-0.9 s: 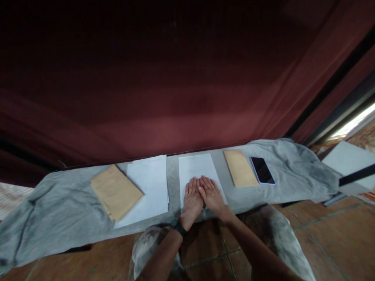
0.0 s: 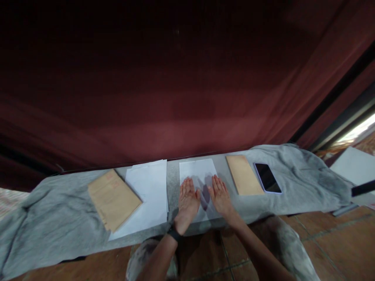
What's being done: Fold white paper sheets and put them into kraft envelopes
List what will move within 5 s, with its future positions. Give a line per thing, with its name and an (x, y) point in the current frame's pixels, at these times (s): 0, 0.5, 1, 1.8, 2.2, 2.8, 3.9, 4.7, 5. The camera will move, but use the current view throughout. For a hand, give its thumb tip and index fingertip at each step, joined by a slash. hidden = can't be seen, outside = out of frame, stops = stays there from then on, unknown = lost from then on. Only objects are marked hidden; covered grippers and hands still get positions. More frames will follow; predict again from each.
left hand: (196, 191)/(191, 180) (194, 176)/(194, 168) (191, 172)/(187, 164) (182, 171)/(177, 166) (205, 186)/(202, 175) (202, 209)/(194, 194) (204, 213)/(202, 198) stops
right hand: (209, 189)/(212, 178) (196, 174)/(195, 167) (198, 169)/(199, 162) (213, 174)/(216, 164) (207, 203)/(205, 189) (216, 205)/(219, 191) (212, 212)/(212, 199) (224, 192)/(224, 190) (225, 191)/(223, 190)

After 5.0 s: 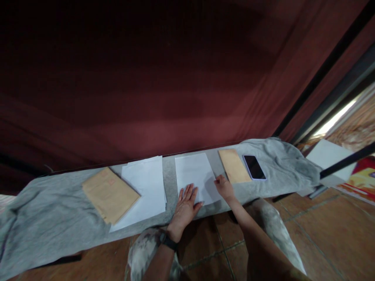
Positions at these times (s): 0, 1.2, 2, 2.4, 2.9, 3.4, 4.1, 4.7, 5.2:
left hand: (200, 203)/(198, 189) (192, 191)/(183, 181) (200, 184)/(194, 174) (196, 174)/(192, 166) (189, 172)/(188, 165) (188, 171)/(183, 164) (178, 171)/(177, 166) (181, 172)/(182, 166) (180, 167)/(178, 163)
right hand: (217, 181)/(216, 181) (207, 186)/(209, 176) (213, 188)/(217, 178) (206, 180)/(209, 172) (190, 165)/(188, 160) (198, 161)/(200, 154) (195, 163)/(198, 155) (183, 165)/(185, 157) (179, 173)/(176, 164)

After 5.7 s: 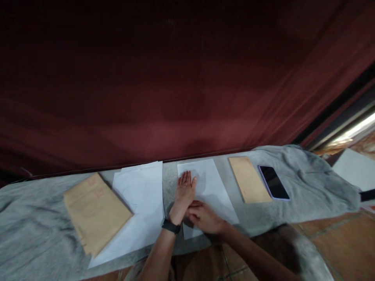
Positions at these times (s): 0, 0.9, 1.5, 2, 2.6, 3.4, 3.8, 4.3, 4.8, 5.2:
left hand: (194, 180)/(190, 173) (191, 185)/(186, 175) (205, 216)/(206, 200) (198, 229)/(189, 212) (197, 232)/(190, 216) (197, 235)/(194, 219) (205, 211)/(204, 195) (193, 212)/(183, 200) (214, 182)/(209, 172) (199, 173)/(194, 164)
right hand: (188, 212)/(182, 215) (215, 193)/(219, 181) (212, 217)/(210, 202) (225, 224)/(227, 208) (230, 228)/(231, 211) (230, 218)/(227, 208) (205, 206)/(201, 195) (214, 200)/(217, 186) (208, 200)/(208, 189) (208, 200)/(209, 187)

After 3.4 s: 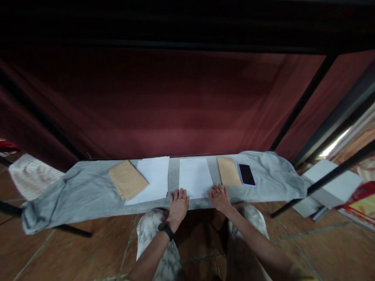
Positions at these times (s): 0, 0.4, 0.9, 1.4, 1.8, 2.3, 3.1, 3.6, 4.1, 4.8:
left hand: (187, 197)/(187, 190) (195, 188)/(195, 178) (187, 187)/(181, 180) (203, 171)/(201, 166) (194, 165)/(191, 160) (204, 165)/(201, 160) (197, 178)/(197, 172) (189, 195)/(186, 188) (184, 189)/(181, 184) (177, 193)/(178, 190)
right hand: (210, 192)/(210, 187) (195, 184)/(193, 178) (202, 183)/(206, 175) (198, 183)/(199, 177) (198, 182)/(200, 175) (196, 183)/(199, 177) (200, 184)/(199, 176) (197, 191)/(196, 183) (207, 190)/(201, 185) (216, 191)/(203, 184)

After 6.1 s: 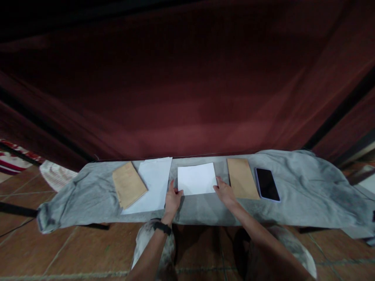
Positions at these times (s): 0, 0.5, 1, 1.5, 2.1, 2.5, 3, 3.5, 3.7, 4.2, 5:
left hand: (181, 191)/(174, 181) (183, 195)/(176, 183) (201, 196)/(202, 183) (193, 192)/(188, 182) (203, 187)/(200, 177) (196, 183)/(193, 175) (195, 186)/(196, 176) (194, 184)/(194, 175) (193, 183)/(190, 175) (187, 186)/(181, 178) (192, 184)/(188, 175)
right hand: (216, 187)/(216, 180) (218, 192)/(217, 179) (198, 194)/(200, 184) (201, 193)/(206, 182) (208, 191)/(212, 180) (209, 187)/(213, 179) (197, 185)/(196, 178) (199, 183)/(200, 175) (202, 183)/(204, 174) (207, 183)/(213, 174) (204, 184)/(206, 175)

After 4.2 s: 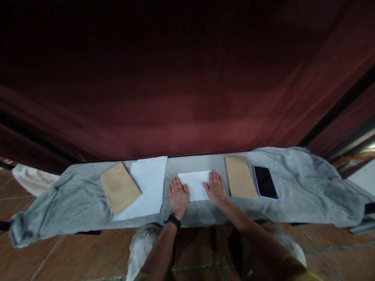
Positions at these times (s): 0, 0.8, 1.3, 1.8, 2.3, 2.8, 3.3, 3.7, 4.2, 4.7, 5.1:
white paper sheet: (196, 186) (196, 186) (196, 186) (195, 182) (203, 167) (197, 187) stops
left hand: (184, 186)/(177, 178) (190, 184)/(185, 175) (181, 188)/(176, 181) unknown
right hand: (205, 183)/(211, 173) (202, 184)/(204, 175) (204, 184)/(208, 174) (194, 194)/(194, 179) (218, 167)/(208, 165) (214, 179)/(212, 177) unknown

